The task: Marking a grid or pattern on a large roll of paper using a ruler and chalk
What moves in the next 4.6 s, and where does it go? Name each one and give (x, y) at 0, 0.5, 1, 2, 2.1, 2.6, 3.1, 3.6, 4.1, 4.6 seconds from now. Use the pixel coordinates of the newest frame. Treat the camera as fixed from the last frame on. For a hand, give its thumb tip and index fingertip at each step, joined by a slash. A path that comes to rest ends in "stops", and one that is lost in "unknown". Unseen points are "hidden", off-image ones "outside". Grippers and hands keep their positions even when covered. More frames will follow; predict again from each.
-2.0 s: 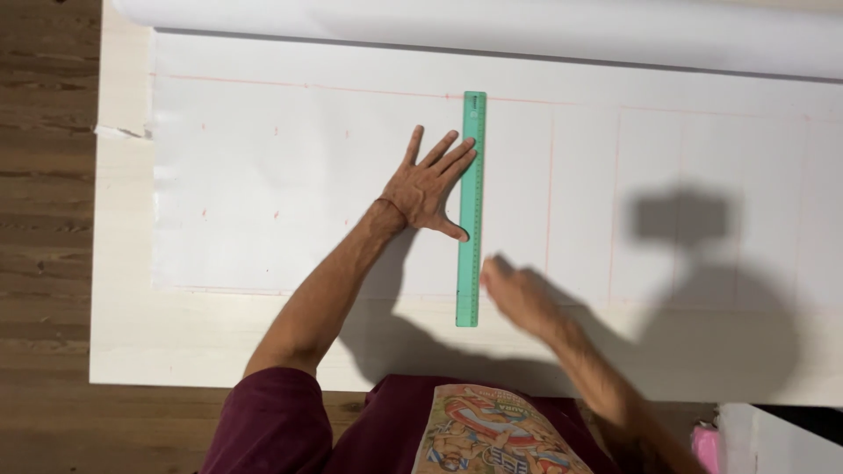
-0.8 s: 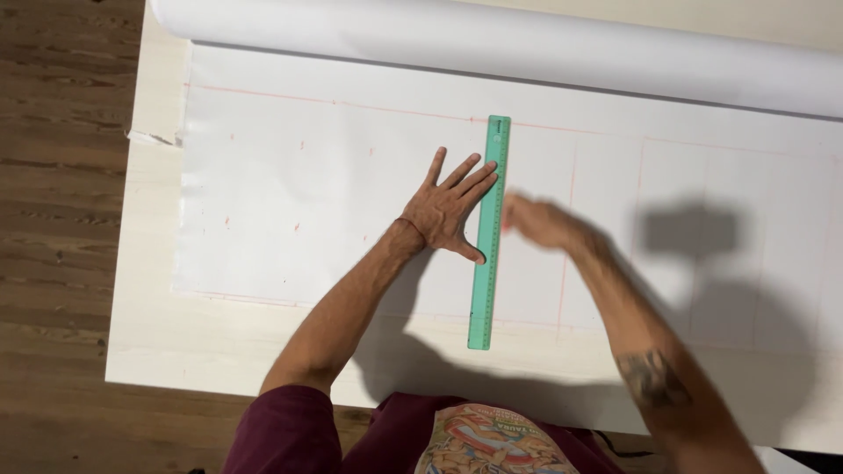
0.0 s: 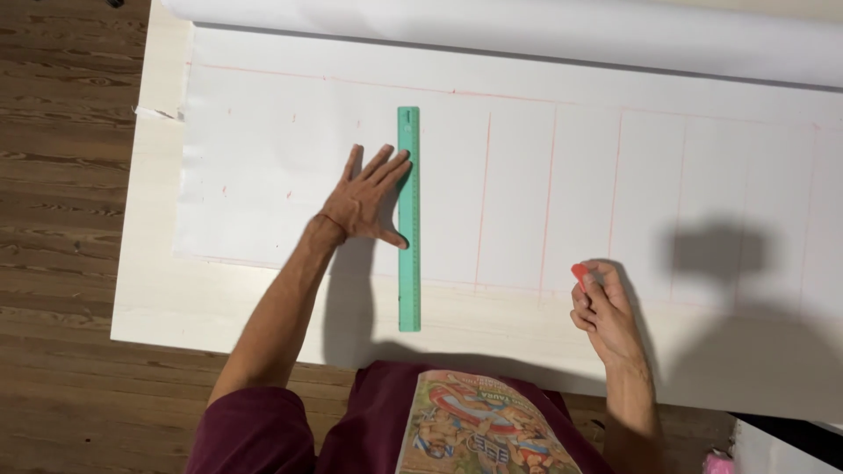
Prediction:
green plastic ruler: (410, 219) (386, 195) (393, 194) (400, 189) (401, 188) (400, 187) (400, 186) (400, 185) (399, 185) (360, 190)
red tailor's chalk: (580, 273) (549, 293) (533, 283) (490, 208) (478, 188) (431, 95) (427, 85) (423, 75) (403, 247) (548, 299)
left hand: (409, 253)/(411, 163) (386, 228)/(390, 141) (394, 228)/(399, 140) (402, 225)/(409, 138) (402, 224)/(409, 137) (399, 222)/(406, 135) (396, 221)/(404, 133) (396, 221)/(405, 133) (397, 220)/(406, 133) (356, 225)/(362, 135)
right hand: (589, 277)/(585, 266) (555, 297)/(555, 289) (540, 287)/(540, 277) (499, 210)/(499, 200) (485, 188)/(489, 179) (433, 95)/(438, 88) (426, 86)/(431, 85) (422, 74)/(429, 76) (395, 248)/(412, 265) (548, 309)/(557, 301)

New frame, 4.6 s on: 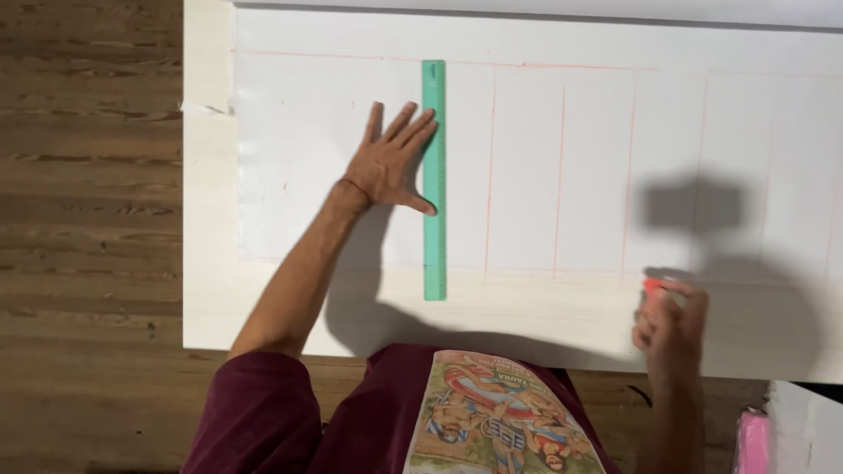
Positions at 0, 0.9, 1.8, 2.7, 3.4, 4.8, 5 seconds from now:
green plastic ruler: (435, 180) (406, 180) (405, 181) (403, 177) (402, 175) (396, 182) (373, 194)
red tailor's chalk: (653, 286) (604, 285) (500, 180) (423, 50) (424, 243) (450, 206) (478, 249)
left hand: (433, 218)/(434, 121) (408, 214)/(405, 119) (412, 213)/(409, 120) (405, 210)/(406, 117) (406, 208)/(404, 113) (400, 216)/(400, 123) (377, 226)/(372, 131)
right hand: (655, 297)/(663, 287) (610, 292)/(615, 289) (504, 180)/(515, 169) (419, 54)/(423, 50) (423, 247)/(422, 245) (452, 202)/(455, 194) (485, 249)/(482, 250)

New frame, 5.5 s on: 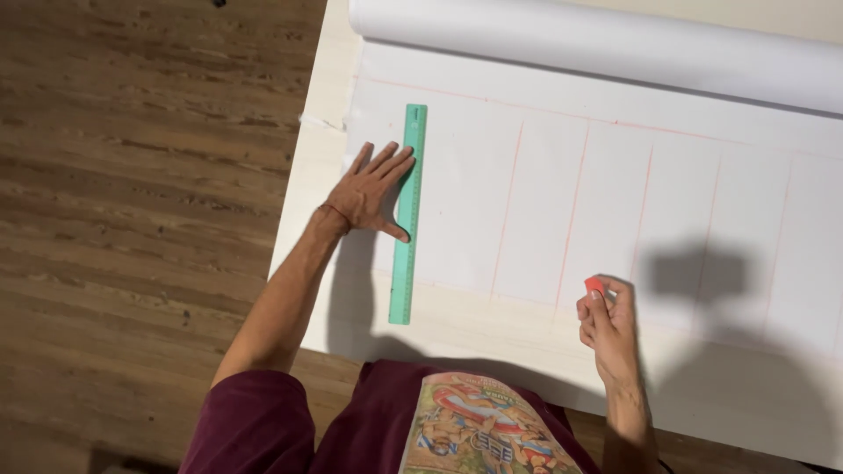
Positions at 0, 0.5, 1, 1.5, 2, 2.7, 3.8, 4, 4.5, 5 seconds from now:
green plastic ruler: (408, 215) (426, 202) (426, 199) (426, 198) (425, 197) (424, 193) (386, 187) (354, 176) stops
red tailor's chalk: (594, 286) (533, 298) (516, 288) (514, 262) (483, 146) (457, 88) (502, 279) (494, 285) (474, 265) (455, 249)
left hand: (407, 244)/(413, 156) (424, 230)/(435, 145) (428, 227)/(438, 144) (427, 226)/(438, 144) (426, 225)/(438, 141) (422, 221)/(435, 138) (387, 217)/(398, 132) (355, 207)/(363, 122) stops
right hand: (593, 291)/(593, 285) (533, 303)/(529, 301) (522, 289)/(534, 276) (516, 262)/(521, 259) (482, 147)/(492, 138) (451, 84)/(460, 87) (501, 285)/(509, 276) (496, 292)/(498, 283) (478, 273)/(480, 263) (456, 255)/(461, 244)

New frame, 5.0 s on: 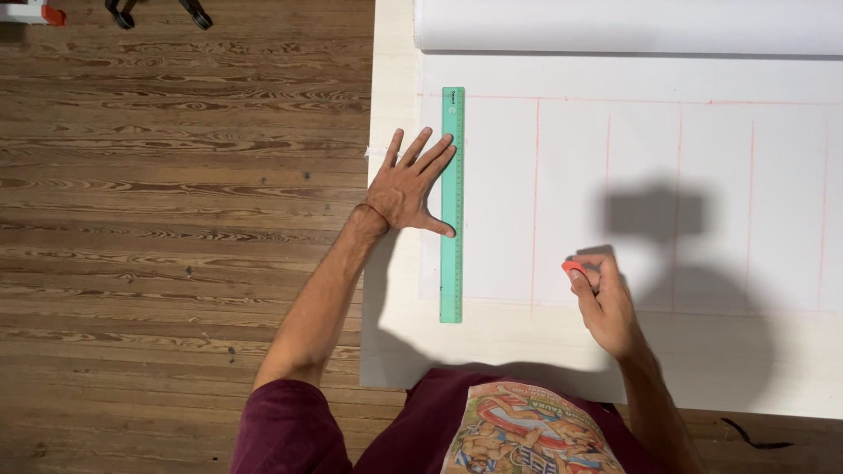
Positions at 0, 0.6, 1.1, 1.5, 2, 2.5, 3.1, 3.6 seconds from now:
green plastic ruler: (452, 205) (451, 202) (452, 206) (452, 202) (453, 202) (448, 207) (430, 213) (442, 227)
red tailor's chalk: (573, 267) (524, 190) (475, 101) (466, 87) (502, 157) (539, 227) (551, 323) (593, 366)
left hand: (460, 238)/(456, 149) (459, 236)/(457, 146) (457, 237)/(456, 147) (457, 235)/(456, 144) (458, 235)/(458, 144) (454, 240)/(454, 147) (431, 272)/(411, 253) (436, 303)/(437, 300)
right hand: (577, 274)/(577, 260) (524, 193)/(529, 181) (471, 100)/(475, 94) (462, 81)/(468, 91) (455, 226)/(470, 245) (543, 228)/(546, 219) (551, 333)/(547, 323) (598, 377)/(591, 374)

